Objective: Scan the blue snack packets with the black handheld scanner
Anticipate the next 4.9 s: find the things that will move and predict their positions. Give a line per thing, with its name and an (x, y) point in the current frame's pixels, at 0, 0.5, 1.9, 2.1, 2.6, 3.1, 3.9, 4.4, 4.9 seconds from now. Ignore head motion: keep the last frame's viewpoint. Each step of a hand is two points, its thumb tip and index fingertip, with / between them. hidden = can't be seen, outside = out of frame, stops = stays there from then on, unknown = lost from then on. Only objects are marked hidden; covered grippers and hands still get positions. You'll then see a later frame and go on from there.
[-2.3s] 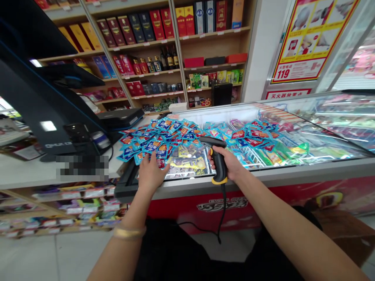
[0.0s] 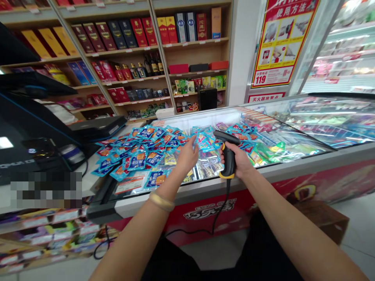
black handheld barcode scanner: (229, 153) (252, 147) (207, 168) (206, 168) (207, 169) (206, 171) (242, 146) (253, 144) (215, 159)
blue snack packet: (156, 179) (156, 179) (148, 172) (155, 164) (171, 161) (173, 161) (216, 130) hidden hidden
left hand: (198, 143)/(198, 137) (239, 153)/(227, 133) (149, 154)/(155, 163) (142, 149)/(164, 152) (159, 145)/(181, 149) (166, 145)/(181, 150) (223, 122)/(214, 125) (227, 140)/(225, 134) (166, 157)/(157, 144)
right hand: (224, 143)/(223, 148) (250, 137)/(249, 141) (198, 157)/(197, 164) (198, 157)/(198, 163) (198, 158)/(197, 164) (197, 162)/(196, 168) (237, 136)/(236, 141) (250, 135)/(248, 139) (210, 148)/(209, 154)

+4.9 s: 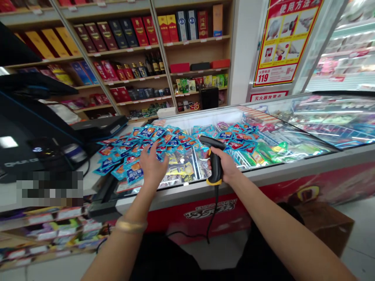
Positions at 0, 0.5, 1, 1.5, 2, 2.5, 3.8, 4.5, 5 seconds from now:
black handheld barcode scanner: (215, 158) (193, 169) (192, 172) (192, 172) (191, 172) (202, 166) (202, 162) (198, 168) (199, 169)
blue snack packet: (134, 173) (122, 175) (123, 171) (158, 158) (163, 160) (170, 153) hidden hidden hidden
blue snack packet: hidden hidden hidden hidden hidden hidden (165, 161) (153, 155) (168, 154)
left hand: (167, 156)/(157, 143) (150, 172)/(137, 158) (139, 173)/(134, 160) (156, 158)/(157, 153) (167, 162)/(166, 158) (172, 155)/(172, 149) (172, 164)/(161, 150) (143, 154)/(151, 157) (168, 158)/(166, 164)
right hand: (210, 147)/(209, 154) (185, 159)/(184, 166) (183, 162)/(183, 168) (183, 162)/(183, 168) (182, 163)/(183, 171) (195, 154)/(194, 161) (196, 151)/(195, 158) (191, 157)/(190, 164) (191, 158)/(189, 164)

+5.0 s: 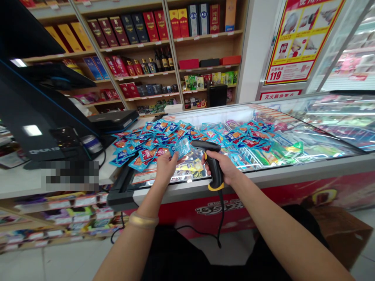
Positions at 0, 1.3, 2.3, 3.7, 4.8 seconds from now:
black handheld barcode scanner: (213, 164) (270, 137) (212, 158) (209, 163) (274, 140)
blue snack packet: (182, 148) (234, 133) hidden hidden hidden
blue snack packet: hidden hidden hidden (180, 150) (242, 136)
left hand: (182, 152)/(179, 158) (243, 142)/(239, 131) (170, 155)/(160, 147) (175, 153)/(178, 152) (248, 137)/(244, 130)
right hand: (205, 153)/(203, 159) (268, 128)/(265, 131) (206, 147)/(204, 153) (202, 153)/(201, 159) (272, 131)/(269, 134)

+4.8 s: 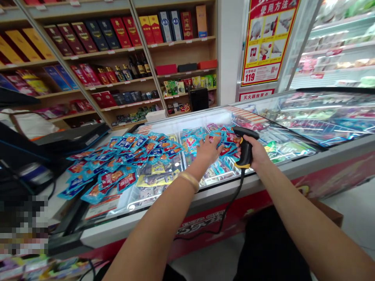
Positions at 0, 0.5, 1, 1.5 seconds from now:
black handheld barcode scanner: (246, 147) (234, 145) (185, 176) (186, 178)
left hand: (222, 145)/(219, 137) (190, 150)/(187, 136) (142, 181)/(131, 172) (139, 178)/(140, 174)
right hand: (243, 137)/(240, 141) (229, 135)/(227, 141) (178, 164)/(176, 171) (178, 167)/(176, 174)

